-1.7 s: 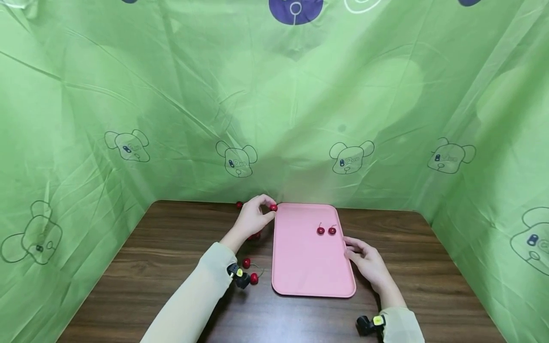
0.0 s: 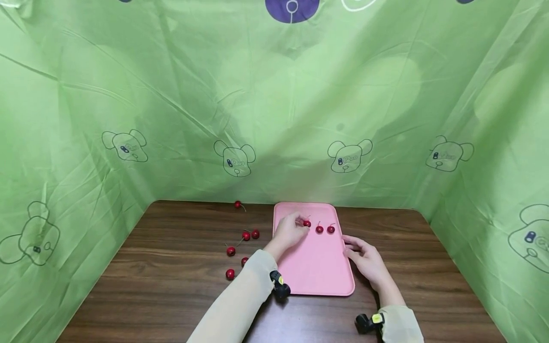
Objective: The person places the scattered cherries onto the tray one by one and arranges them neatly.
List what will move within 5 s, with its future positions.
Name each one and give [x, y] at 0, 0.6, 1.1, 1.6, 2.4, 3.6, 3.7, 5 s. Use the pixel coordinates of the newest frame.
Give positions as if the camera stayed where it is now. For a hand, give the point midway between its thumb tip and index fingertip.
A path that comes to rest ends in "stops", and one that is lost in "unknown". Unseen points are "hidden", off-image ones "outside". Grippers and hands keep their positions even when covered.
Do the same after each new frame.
left hand: [308, 226] [308, 230] [307, 230] [308, 230] [306, 224] [254, 209] [251, 211] [228, 250]

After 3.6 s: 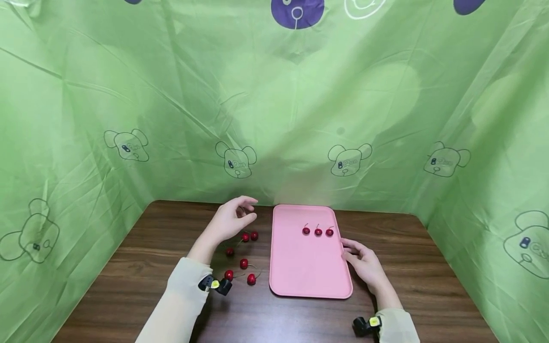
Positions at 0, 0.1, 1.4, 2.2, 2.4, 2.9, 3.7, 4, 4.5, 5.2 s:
left hand: [254, 211] [251, 212] [227, 251] [228, 254] [228, 255] [228, 255] [228, 255] [227, 254] [227, 254] [225, 249]

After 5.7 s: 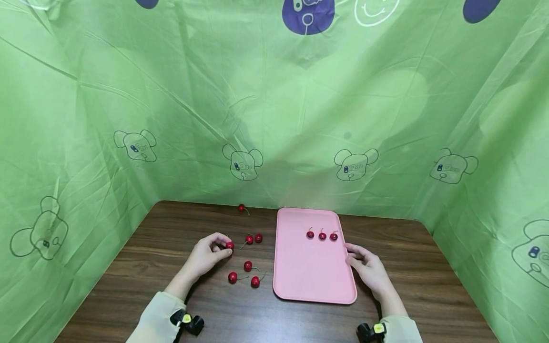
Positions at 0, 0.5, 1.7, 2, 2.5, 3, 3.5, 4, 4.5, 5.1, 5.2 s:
red cherry: [230, 246] [229, 245] [239, 216] [251, 210] [270, 209] [285, 217] [289, 221] [294, 227] [296, 231] stops
left hand: [228, 250] [228, 249] [238, 219] [250, 213] [270, 212] [285, 219] [288, 225] [294, 230] [295, 234] stops

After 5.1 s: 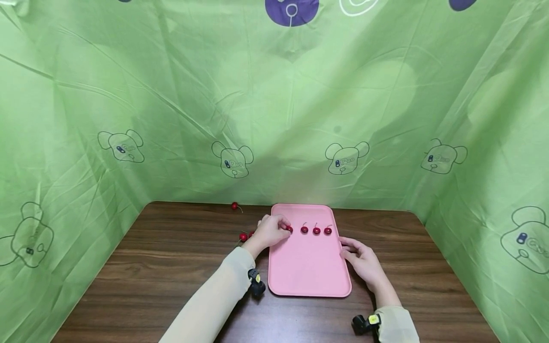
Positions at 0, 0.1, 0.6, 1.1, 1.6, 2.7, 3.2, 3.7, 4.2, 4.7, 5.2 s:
left hand: [288, 232] [288, 232] [286, 227] [270, 220] [233, 222] [229, 233] [233, 234] [235, 237] [236, 241] [233, 238] [241, 239]

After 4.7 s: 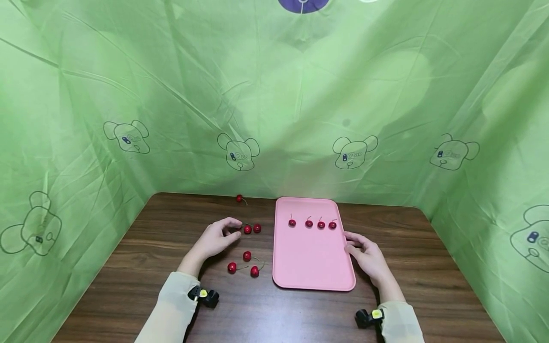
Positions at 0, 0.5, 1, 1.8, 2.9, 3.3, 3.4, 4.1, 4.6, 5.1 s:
red cherry: [247, 230] [247, 229] [247, 233] [246, 235] [262, 213] [288, 210] [295, 211] [326, 226] [334, 238] [336, 241]
left hand: [238, 231] [245, 233] [246, 238] [245, 239] [262, 217] [288, 213] [295, 213] [327, 229] [335, 241] [337, 245]

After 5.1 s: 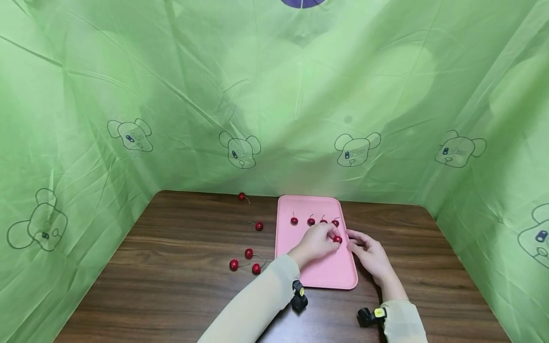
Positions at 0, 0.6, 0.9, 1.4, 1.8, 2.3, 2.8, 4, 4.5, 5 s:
left hand: [339, 243] [341, 244] [341, 244] [337, 230] [324, 219] [292, 207] [263, 205] [253, 222] [256, 226] [256, 227]

